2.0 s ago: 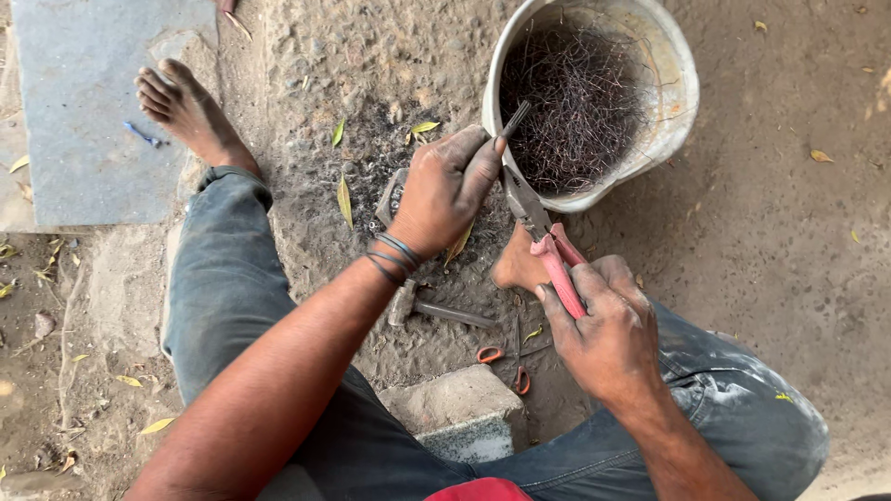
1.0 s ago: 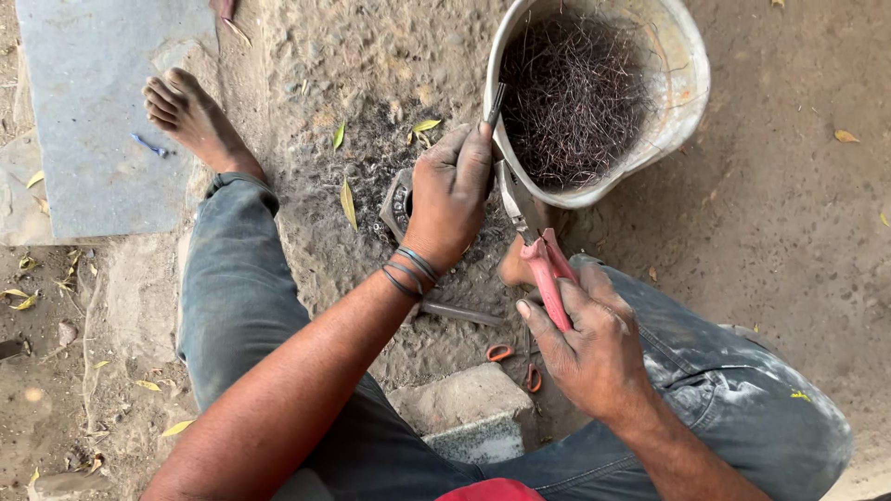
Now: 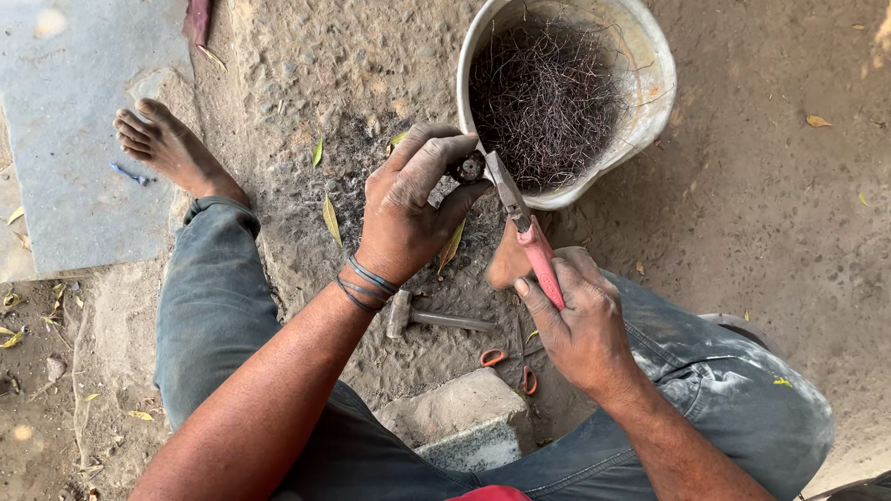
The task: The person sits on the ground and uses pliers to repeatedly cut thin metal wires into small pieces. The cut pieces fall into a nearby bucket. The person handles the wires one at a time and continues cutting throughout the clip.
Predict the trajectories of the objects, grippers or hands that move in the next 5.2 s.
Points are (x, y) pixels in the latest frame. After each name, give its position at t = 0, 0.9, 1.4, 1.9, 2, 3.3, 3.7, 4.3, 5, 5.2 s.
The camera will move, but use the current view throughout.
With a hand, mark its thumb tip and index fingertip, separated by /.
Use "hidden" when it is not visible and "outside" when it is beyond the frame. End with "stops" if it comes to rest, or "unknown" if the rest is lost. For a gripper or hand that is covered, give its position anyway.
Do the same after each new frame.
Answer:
pink-handled pliers: (529, 231) (557, 232) (526, 259) (509, 275) (499, 287) (509, 280) (503, 271) (523, 271) (482, 316) (482, 318)
dark motor armature with shaft: (468, 167) (454, 164) (429, 159) (414, 152) (412, 149) (416, 152) (411, 157) (413, 156) (424, 151) (425, 152)
left hand: (488, 187)/(476, 139) (417, 123)/(484, 137) (413, 120)/(427, 135) (407, 119)/(415, 122) (409, 124)/(420, 124) (432, 150)/(448, 144) (415, 140)/(436, 135) (412, 126)/(427, 125) (440, 136)/(447, 136) (448, 147)/(451, 141)
right hand: (521, 284)/(534, 269) (566, 296)/(556, 317) (520, 309)/(529, 290) (517, 321)/(516, 283) (513, 331)/(513, 290) (527, 334)/(514, 316) (521, 325)/(512, 310) (543, 326)/(527, 286) (507, 364)/(513, 347) (508, 368)/(497, 338)

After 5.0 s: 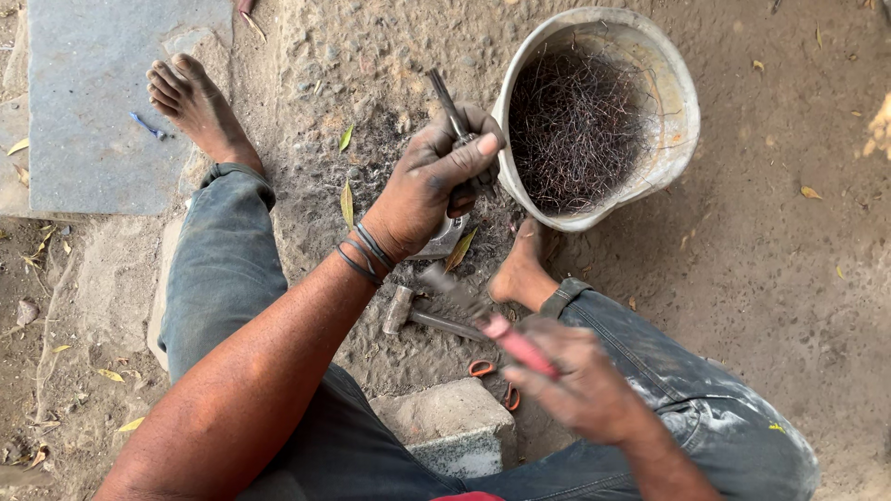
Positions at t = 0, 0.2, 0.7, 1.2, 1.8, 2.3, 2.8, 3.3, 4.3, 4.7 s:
pink-handled pliers: (490, 323) (494, 325) (522, 288) (544, 282) (516, 297) (571, 285) (569, 261) (559, 263) (554, 263) (562, 259)
dark motor armature with shaft: (471, 153) (469, 154) (470, 155) (460, 163) (465, 172) (489, 190) (501, 220) (484, 210) (491, 198) (491, 205)
left hand: (491, 141)/(493, 142) (495, 153)/(495, 148) (498, 151)/(498, 143) (471, 150)/(483, 145) (460, 112)/(477, 161) (499, 119)/(509, 177) (521, 162)/(514, 224) (498, 147)/(504, 205) (499, 139)/(512, 201) (503, 137)/(515, 199)
right hand: (510, 374)/(516, 358) (513, 377)/(505, 347) (539, 344)/(520, 339) (553, 336)/(539, 319) (528, 350)/(539, 329) (568, 338)/(585, 320) (570, 311)/(589, 283) (562, 311)/(572, 265) (552, 307)/(559, 275) (554, 298)/(568, 258)

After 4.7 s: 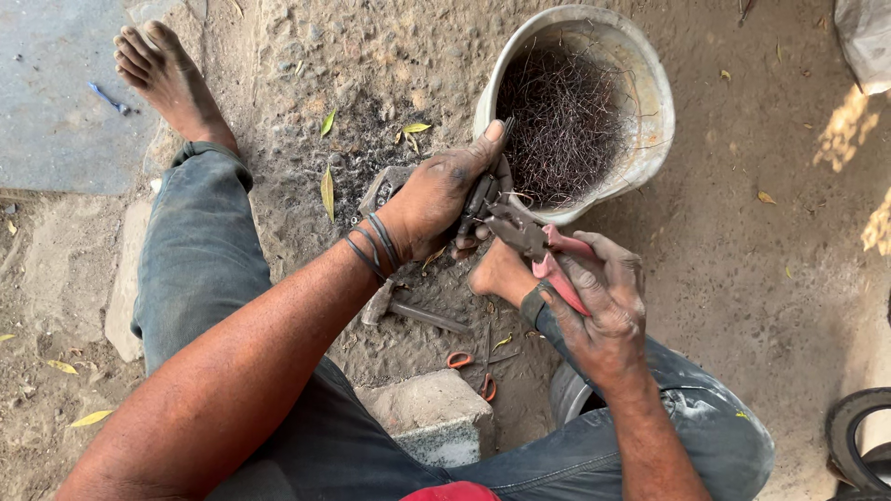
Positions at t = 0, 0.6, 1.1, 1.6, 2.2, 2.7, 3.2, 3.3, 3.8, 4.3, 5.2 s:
pink-handled pliers: (547, 250) (527, 286) (541, 257) (556, 246) (566, 242) (555, 251) (557, 268) (546, 281) (547, 261) (537, 255) (528, 262)
dark motor armature with shaft: (480, 195) (478, 217) (485, 203) (481, 209) (485, 209) (484, 222) (492, 230) (488, 235) (503, 213) (481, 195) (469, 180)
left hand: (495, 126)/(504, 190) (504, 154)/(500, 222) (500, 142)/(509, 208) (493, 139)/(500, 203) (511, 141)/(504, 216) (512, 154)/(517, 216) (524, 169)/(512, 225) (525, 182)/(494, 234) (500, 245)/(525, 187) (479, 222)/(501, 181) (478, 207)/(474, 178)
right hand: (539, 289)/(553, 249) (550, 324)/(525, 339) (534, 295)/(542, 273) (545, 283)/(565, 248) (558, 280)/(579, 247) (549, 281)/(561, 250) (550, 299)/(560, 275) (546, 317)/(545, 295) (549, 308)/(544, 295) (538, 301)/(545, 292) (528, 302)/(516, 319)

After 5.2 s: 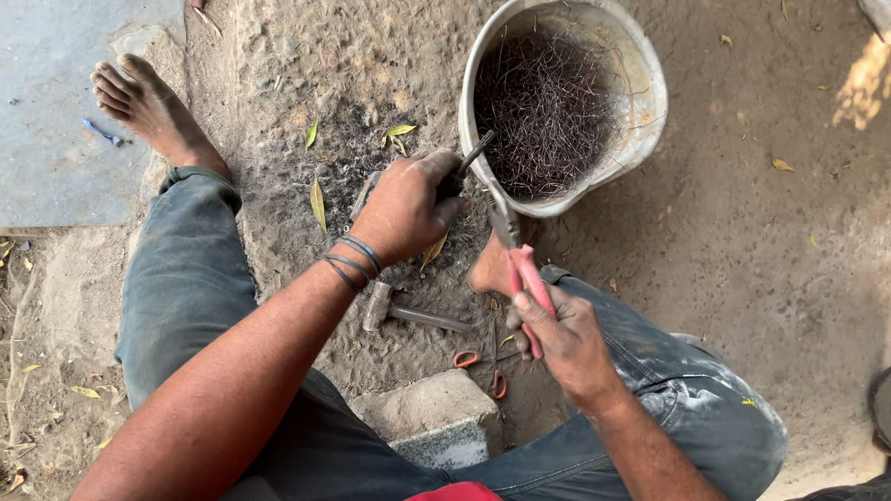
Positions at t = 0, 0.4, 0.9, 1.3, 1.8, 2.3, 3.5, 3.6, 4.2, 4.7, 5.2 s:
pink-handled pliers: (518, 257) (511, 257) (536, 246) (537, 250) (535, 245) (528, 247) (527, 237) (524, 239) (520, 240) (501, 246) (581, 223)
dark motor armature with shaft: (451, 180) (449, 187) (467, 196) (467, 201) (461, 189) (444, 164) (463, 165) (461, 164) (457, 199) (462, 200) (522, 156)
left hand: (462, 207)/(455, 178) (452, 204)/(458, 179) (472, 193)/(470, 220) (480, 192)/(485, 211) (475, 178)/(480, 204) (442, 141)/(464, 162) (480, 197)/(464, 153) (482, 195)/(463, 152) (474, 160)/(472, 187) (441, 140)/(470, 169) (449, 155)/(484, 140)
right hand: (521, 299)/(511, 316) (515, 300)/(507, 310) (542, 300)/(541, 273) (547, 301)/(539, 277) (542, 298)/(534, 274) (541, 295)/(525, 307) (524, 290)/(536, 257) (522, 288)/(534, 258) (520, 292)/(538, 273) (496, 296)/(516, 292) (576, 258)/(597, 248)

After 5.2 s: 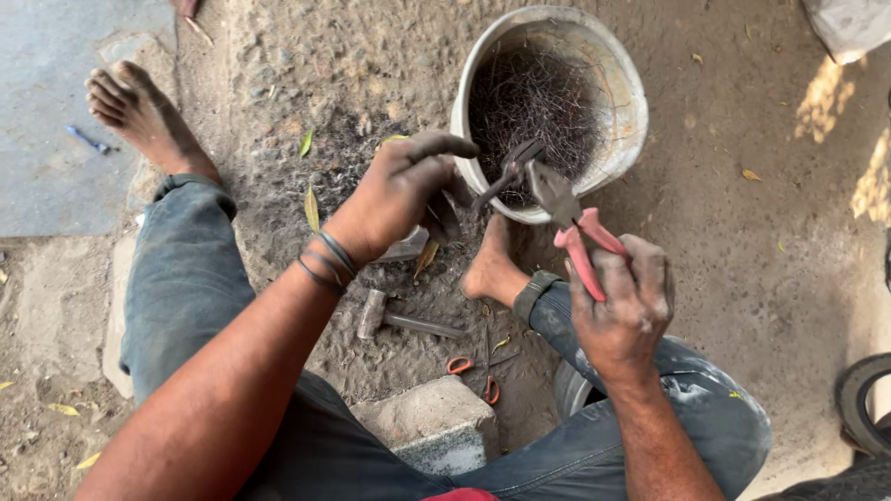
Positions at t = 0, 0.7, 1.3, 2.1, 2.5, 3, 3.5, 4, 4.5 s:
pink-handled pliers: (575, 228) (523, 253) (509, 253) (522, 292) (568, 237) (545, 234) (528, 235) (493, 262) (525, 246)
dark motor armature with shaft: (518, 164) (471, 185) (461, 184) (477, 219) (503, 222) (463, 192) (474, 180) (431, 146) (432, 147)
left hand: (451, 163)/(483, 149) (469, 156)/(486, 136) (448, 150)/(463, 134) (479, 175)/(529, 160) (523, 241)/(535, 184) (490, 217)/(489, 173) (478, 192)/(488, 162) (406, 123)/(437, 111) (422, 121)/(436, 127)
right hand: (570, 262)/(591, 252) (525, 294)/(536, 277) (508, 291)/(527, 271) (558, 338)/(525, 345) (572, 297)/(562, 314) (541, 284)/(541, 250) (523, 280)/(532, 254) (502, 309)/(511, 295) (523, 291)/(536, 264)

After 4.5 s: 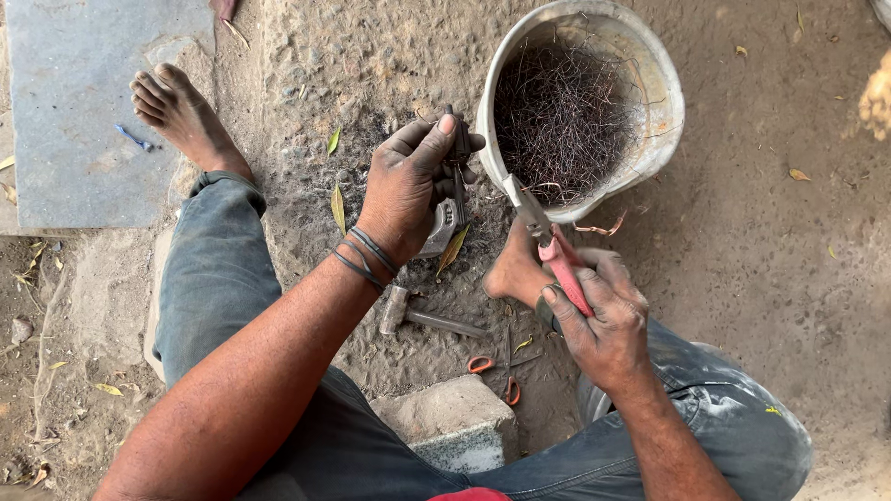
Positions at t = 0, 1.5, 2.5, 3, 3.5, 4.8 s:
pink-handled pliers: (548, 246) (552, 260) (532, 243) (536, 252) (566, 236) (563, 230)
dark motor armature with shaft: (455, 145) (453, 151) (473, 179) (479, 188) (497, 204) (481, 166)
left hand: (445, 118)/(460, 125) (437, 129)/(475, 119) (476, 144)/(501, 168) (477, 130)/(493, 188) (505, 141)/(498, 209) (482, 168)/(495, 153)
right hand: (545, 292)/(559, 265) (559, 310)/(576, 293) (541, 286)/(545, 248) (554, 299)/(557, 287) (597, 282)/(576, 298) (559, 280)/(564, 247)

